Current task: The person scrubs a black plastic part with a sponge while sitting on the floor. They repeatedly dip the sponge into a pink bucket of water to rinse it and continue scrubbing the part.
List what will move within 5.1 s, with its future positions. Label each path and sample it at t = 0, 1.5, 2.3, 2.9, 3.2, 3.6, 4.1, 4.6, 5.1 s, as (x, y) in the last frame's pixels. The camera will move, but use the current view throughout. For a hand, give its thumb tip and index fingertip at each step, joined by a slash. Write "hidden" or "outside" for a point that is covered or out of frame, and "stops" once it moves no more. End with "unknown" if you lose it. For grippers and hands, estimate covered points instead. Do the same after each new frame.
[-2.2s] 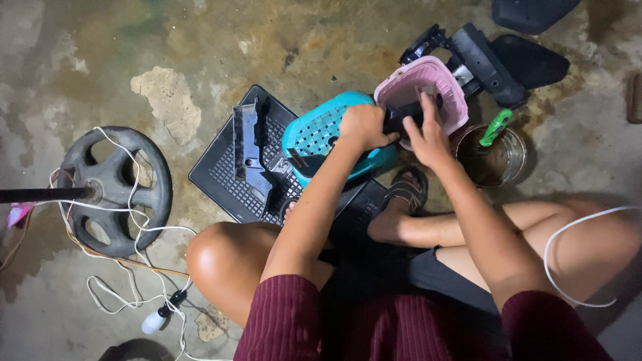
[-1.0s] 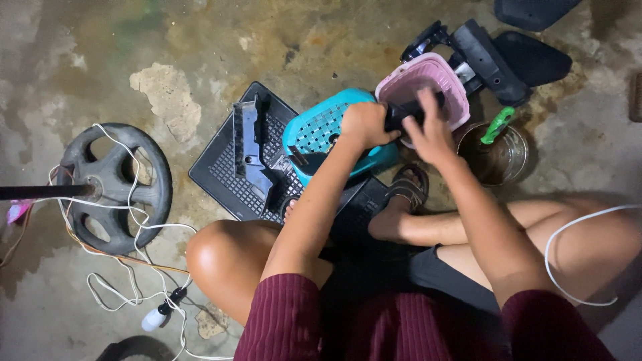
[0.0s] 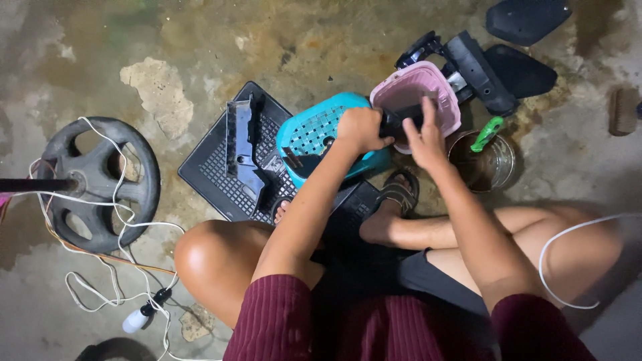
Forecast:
thin reddish-brown sanding sponge: (428, 103) (406, 111) (405, 110) (405, 113) (405, 114) (404, 109) (406, 111) stops
right hand: (407, 120)/(425, 95) (393, 133)/(412, 107) (427, 105)/(422, 89) (407, 129)/(418, 109) (391, 141)/(410, 111) (396, 134)/(414, 103) (407, 125)/(423, 104) (412, 117)/(424, 105) (412, 119)/(425, 104)

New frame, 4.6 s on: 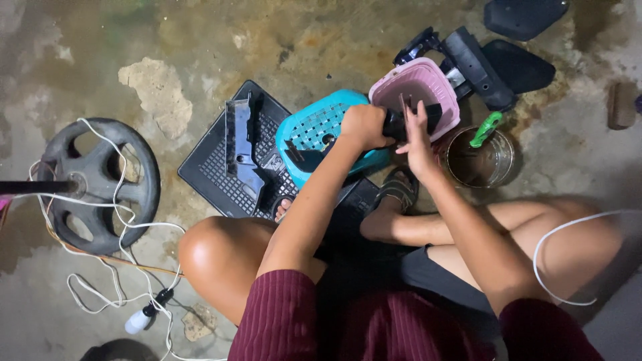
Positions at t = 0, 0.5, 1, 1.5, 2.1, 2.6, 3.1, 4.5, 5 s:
right hand: (410, 112)/(423, 100) (410, 114)/(423, 98) (423, 113)/(422, 99) (424, 110)/(425, 96) (436, 109)/(421, 93) (415, 112)/(419, 93) (398, 118)/(417, 93) (405, 106)/(417, 89) (384, 129)/(407, 97)

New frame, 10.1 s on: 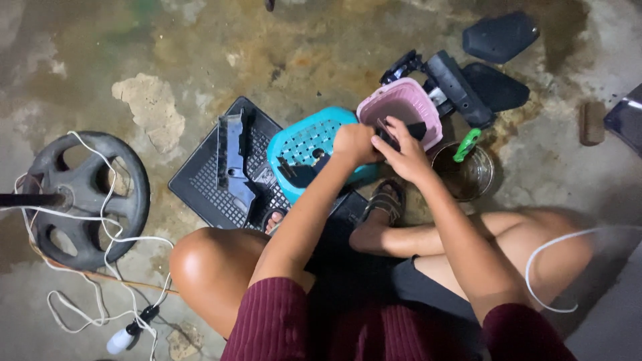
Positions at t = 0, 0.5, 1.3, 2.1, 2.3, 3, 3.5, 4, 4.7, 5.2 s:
long black plastic part: (379, 135) (376, 131) (379, 137) (378, 132) (375, 139) (379, 142) (375, 125) (350, 105) (335, 115) (331, 139)
thin reddish-brown sanding sponge: (387, 131) (390, 129) (386, 127) (385, 120) (388, 120) (389, 117) (448, 84) (439, 81) (413, 112) (393, 134)
left hand: (378, 150)/(367, 145) (376, 145)/(365, 139) (375, 147)/(365, 145) (380, 146)/(366, 144) (382, 150)/(365, 143) (387, 154)/(365, 144) (380, 142)/(360, 127) (359, 122)/(327, 111) (344, 134)/(317, 118) (337, 156)/(317, 139)
right hand: (373, 139)/(386, 120) (373, 137)/(389, 120) (367, 135)/(383, 120) (372, 119)/(391, 108) (375, 116)/(392, 103) (378, 112)/(391, 107) (450, 103)/(472, 67) (452, 91)/(459, 68) (406, 119)/(411, 105) (389, 140)/(388, 130)

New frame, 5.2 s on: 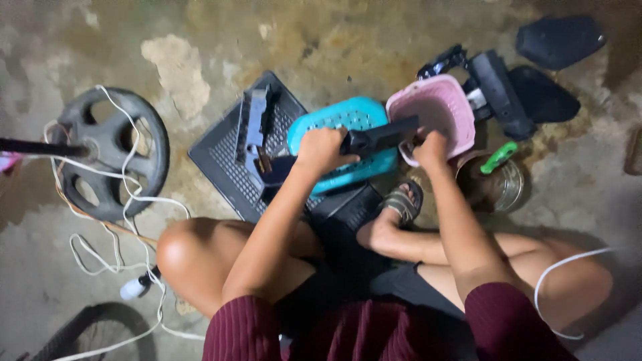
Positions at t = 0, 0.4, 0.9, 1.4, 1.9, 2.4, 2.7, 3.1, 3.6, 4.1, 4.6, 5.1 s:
long black plastic part: (353, 142) (361, 142) (370, 149) (374, 147) (368, 152) (367, 153) (375, 151) (376, 150) (370, 156) (366, 157) stops
thin reddish-brown sanding sponge: (418, 138) (451, 114) (377, 133) (375, 131) (384, 139) (380, 134) (377, 134) (380, 136) (369, 159) (363, 146) (371, 155) (373, 149)
left hand: (357, 161)/(339, 140) (363, 162)/(349, 141) (371, 167)/(361, 146) (376, 163)/(363, 146) (374, 167)/(361, 149) (373, 168)/(359, 154) (376, 168)/(363, 150) (373, 166)/(366, 151) (366, 170)/(361, 157) (359, 170)/(353, 155) (362, 173)/(352, 155) (359, 169)/(351, 161)
right hand: (413, 144)/(414, 133) (454, 120)/(453, 106) (371, 167)/(374, 130) (377, 167)/(382, 121) (376, 181)/(370, 131) (376, 174)/(366, 126) (385, 161)/(379, 135) (380, 159)/(382, 136) (352, 192)/(362, 148) (358, 178)/(372, 136) (357, 187)/(375, 147) (356, 177)/(383, 141)

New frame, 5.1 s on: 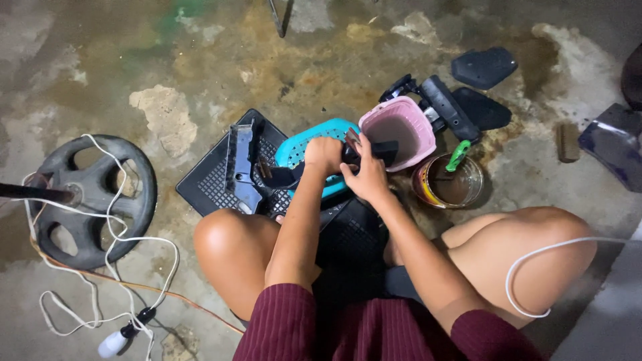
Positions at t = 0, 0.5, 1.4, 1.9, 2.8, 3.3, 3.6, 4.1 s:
right hand: (341, 166)/(360, 133) (341, 163)/(358, 136) (356, 156)/(353, 138) (358, 152)/(350, 144) (357, 153)/(351, 145) (357, 149)/(350, 143) (358, 148)/(351, 142) (359, 155)/(353, 149)

